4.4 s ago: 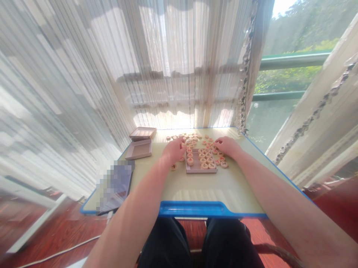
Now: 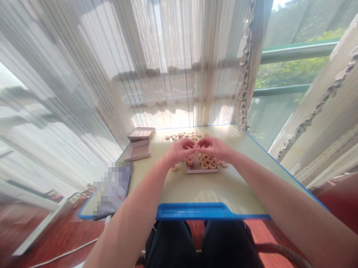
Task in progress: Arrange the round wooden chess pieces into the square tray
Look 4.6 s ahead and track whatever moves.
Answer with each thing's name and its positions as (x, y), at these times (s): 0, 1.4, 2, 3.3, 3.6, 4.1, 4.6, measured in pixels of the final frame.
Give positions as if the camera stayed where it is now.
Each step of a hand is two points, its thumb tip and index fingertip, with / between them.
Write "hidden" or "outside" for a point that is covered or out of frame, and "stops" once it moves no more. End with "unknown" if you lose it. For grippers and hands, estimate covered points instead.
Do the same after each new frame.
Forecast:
round wooden chess piece with red character: (196, 147) (190, 165) (190, 165) stops
left hand: (198, 149)/(196, 146) (188, 150)/(189, 152) (186, 150)/(185, 153) stops
right hand: (196, 149)/(197, 147) (193, 167)/(193, 166) (193, 168)/(193, 167) (205, 147)/(206, 146) (203, 146)/(203, 141) (206, 142)/(204, 142) (217, 140)/(211, 140)

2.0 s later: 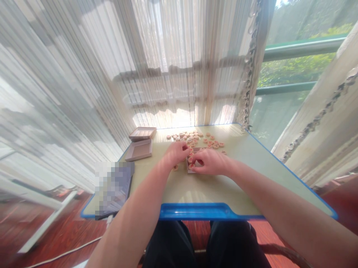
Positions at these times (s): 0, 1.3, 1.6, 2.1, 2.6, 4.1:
left hand: (188, 150)/(186, 153) (188, 150)/(186, 153) (189, 150)/(187, 153) (189, 151)/(187, 153) (188, 150)/(186, 153) (173, 150)/(178, 144)
right hand: (195, 168)/(195, 168) (207, 147)/(207, 146) (205, 146)/(204, 141) (207, 142)/(205, 142) (219, 140)/(213, 140) (223, 144)/(216, 142)

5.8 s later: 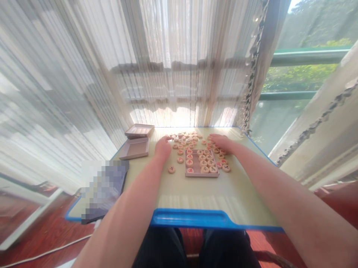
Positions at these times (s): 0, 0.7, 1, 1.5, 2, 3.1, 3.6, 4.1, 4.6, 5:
round wooden chess piece with red character: hidden hidden hidden (204, 140) (208, 142) (209, 129) (196, 145) (196, 148) (192, 168) (190, 172)
left hand: (168, 145)/(171, 139) (168, 146)/(172, 141) (169, 146)/(172, 142) (170, 145)/(173, 143) (169, 145)/(173, 143) (173, 140)/(176, 139) (188, 145)/(193, 144) (198, 150)/(198, 147) (185, 141)/(184, 140) (184, 141)/(184, 141)
right hand: (209, 140)/(208, 136) (206, 137)/(206, 140) (206, 136)/(204, 135) (203, 140)/(202, 137) (207, 142)/(208, 142) (207, 133)/(208, 131) (199, 145)/(201, 143) (196, 149)/(196, 149) (192, 171)/(192, 173) (190, 178)/(190, 176)

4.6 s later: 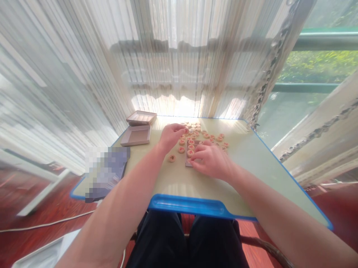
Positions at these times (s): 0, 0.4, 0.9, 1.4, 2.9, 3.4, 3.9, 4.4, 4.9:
round wooden chess piece with red character: (190, 161) (190, 161) (190, 161) (190, 161) (195, 140) (181, 130) hidden hidden hidden
left hand: (188, 131)/(186, 130) (187, 131)/(186, 130) (187, 132)/(187, 132) (186, 133)/(187, 133) (197, 141)/(198, 141) (183, 128)/(182, 131) (181, 132)/(180, 135) stops
right hand: (192, 161)/(192, 163) (190, 168)/(191, 166) (190, 167)/(189, 166) (191, 162)/(191, 161) (197, 145)/(196, 140) (196, 148)/(197, 144) (191, 160)/(193, 159) stops

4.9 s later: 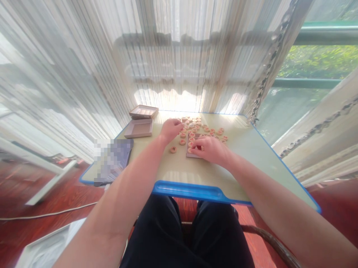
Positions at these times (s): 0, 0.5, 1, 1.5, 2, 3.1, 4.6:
right hand: (192, 149)/(192, 151) (194, 148)/(192, 148) (192, 149)/(190, 149) (192, 151)/(191, 151) (203, 131)/(202, 125) (190, 153)/(190, 152) (226, 133)/(229, 129)

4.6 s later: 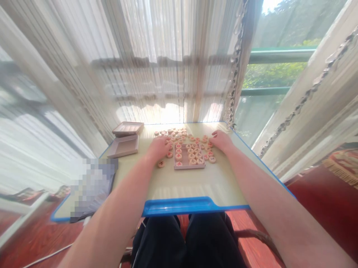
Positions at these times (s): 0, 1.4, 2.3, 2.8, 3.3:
left hand: (170, 142)/(170, 140) (160, 144)/(163, 142) (161, 145)/(164, 143) stops
right hand: (211, 140)/(213, 135) (213, 136)/(209, 133) (209, 143)/(212, 144) (208, 140)/(210, 141) (213, 136)/(209, 134)

